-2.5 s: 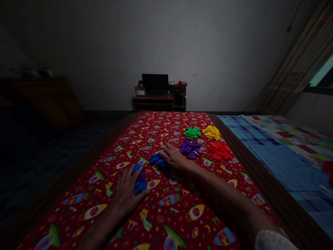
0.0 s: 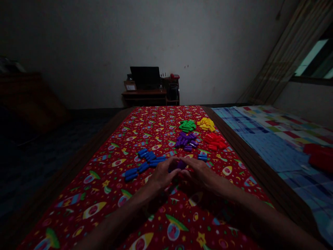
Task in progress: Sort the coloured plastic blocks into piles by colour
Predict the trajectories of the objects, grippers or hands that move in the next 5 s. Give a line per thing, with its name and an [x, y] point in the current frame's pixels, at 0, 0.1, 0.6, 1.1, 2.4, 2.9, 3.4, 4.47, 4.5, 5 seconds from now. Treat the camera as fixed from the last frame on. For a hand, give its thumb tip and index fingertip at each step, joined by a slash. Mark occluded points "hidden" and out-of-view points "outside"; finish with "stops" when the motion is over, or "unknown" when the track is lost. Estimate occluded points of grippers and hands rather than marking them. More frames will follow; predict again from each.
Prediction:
purple plastic block: [180, 165] [183, 164] [207, 157] [192, 138] hidden hidden hidden hidden hidden hidden
blue plastic block: [143, 153] [143, 153] [143, 153] [143, 153] [142, 151] [187, 155] [207, 152] stops
bunch of blue blocks: [155, 160] [155, 160] [155, 160] [155, 160] [155, 160] [155, 160] [155, 160] [165, 165] [165, 165] [180, 168]
left hand: [179, 170]/[182, 161] [179, 170]/[182, 160] [147, 172]/[148, 162] [142, 167]/[145, 160] [144, 154]/[144, 147] [170, 164]/[172, 156] [153, 159]/[155, 155] [158, 168]/[159, 158] [158, 168]/[159, 157] [179, 173]/[179, 160]
right hand: [187, 169]/[180, 160] [188, 166]/[182, 160] [206, 155]/[206, 159] [192, 135]/[194, 143] [203, 151]/[201, 154] [189, 157]/[184, 154] [208, 149]/[206, 154] [214, 158]/[211, 156] [214, 158]/[211, 155] [192, 171]/[185, 164]

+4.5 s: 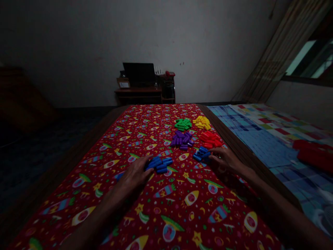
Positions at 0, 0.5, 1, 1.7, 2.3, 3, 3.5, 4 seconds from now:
blue plastic block: [120, 176] [120, 176] [120, 176] [120, 176] [120, 176] [120, 176] [120, 176] [140, 178]
bunch of blue blocks: [160, 165] [175, 168] [168, 166] [167, 161] [169, 166] [168, 169] [190, 166] [202, 158]
left hand: [152, 168]/[153, 157] [174, 173]/[174, 160] [170, 171]/[171, 164] [168, 167]/[169, 160] [170, 171]/[172, 162] [171, 169]/[172, 163] [155, 171]/[158, 164] [146, 177]/[144, 170]
right hand: [210, 156]/[207, 154] [187, 170]/[180, 163] [205, 164]/[210, 167] [192, 157]/[186, 156] [184, 164]/[176, 158] [192, 159]/[191, 159] [193, 167]/[190, 167] [190, 173]/[186, 170]

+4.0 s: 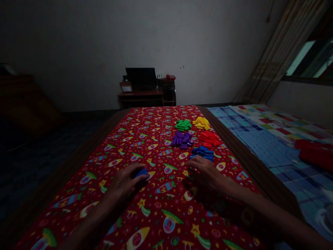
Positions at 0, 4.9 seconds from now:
right hand: [189, 170]/[185, 167] [169, 117]/[163, 124]

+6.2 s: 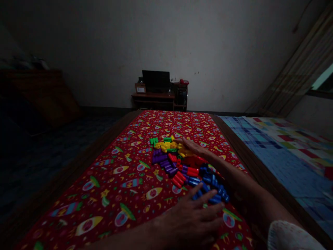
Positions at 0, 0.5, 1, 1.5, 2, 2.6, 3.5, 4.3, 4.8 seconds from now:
pile of mixed coloured blocks: [182, 165] [179, 154] [167, 154] [162, 155] [152, 152] [146, 160] [140, 156] [138, 162] [138, 161]
left hand: [207, 223]/[217, 216] [196, 173]/[198, 171] [162, 146]/[164, 141] [180, 188]/[186, 175] [156, 162]/[157, 158] [144, 176]/[136, 155] [135, 138]/[143, 134] [115, 158]/[120, 150] [114, 159]/[120, 152]
right hand: [183, 138]/[174, 141] [211, 162]/[205, 156] [166, 141]/[163, 136] [183, 133]/[179, 136] [156, 135]/[150, 138] [151, 139]/[147, 144] [136, 175]/[133, 154] [169, 149]/[170, 141] [200, 144]/[201, 140]

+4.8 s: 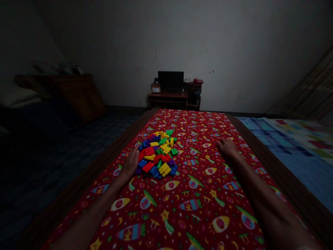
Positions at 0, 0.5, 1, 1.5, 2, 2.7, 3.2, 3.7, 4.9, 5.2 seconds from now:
pile of mixed coloured blocks: [157, 154] [157, 154] [157, 154] [160, 155] [161, 154] [158, 154] [168, 157] hidden [187, 154] [193, 148]
left hand: [138, 151]/[142, 145] [134, 151]/[140, 145] [135, 151]/[141, 146] [148, 153]/[149, 147] [155, 152]/[155, 148] [143, 144]/[144, 140] [158, 141]/[162, 136] unknown
right hand: [215, 144]/[216, 139] [194, 136]/[192, 135] [208, 166]/[203, 157] [231, 163]/[228, 158] [227, 164]/[224, 159] stops

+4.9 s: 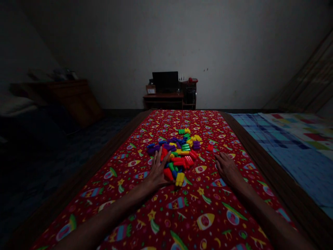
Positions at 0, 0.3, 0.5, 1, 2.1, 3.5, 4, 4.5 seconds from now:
pile of mixed coloured blocks: [176, 153] [184, 148] [184, 147] [181, 146] [182, 147] [180, 152] stops
yellow plastic block: hidden hidden hidden hidden [194, 134] [206, 136] [208, 135] hidden
left hand: [175, 182]/[170, 152] [189, 157]/[184, 135] [181, 149]/[176, 129] [175, 168]/[168, 143] [168, 139]/[167, 133] stops
right hand: [216, 162]/[213, 156] [216, 162]/[213, 156] [216, 162]/[212, 154] [186, 162]/[183, 148] [192, 118]/[188, 121] [210, 133]/[208, 132] [205, 137]/[204, 134] [218, 130]/[218, 124]

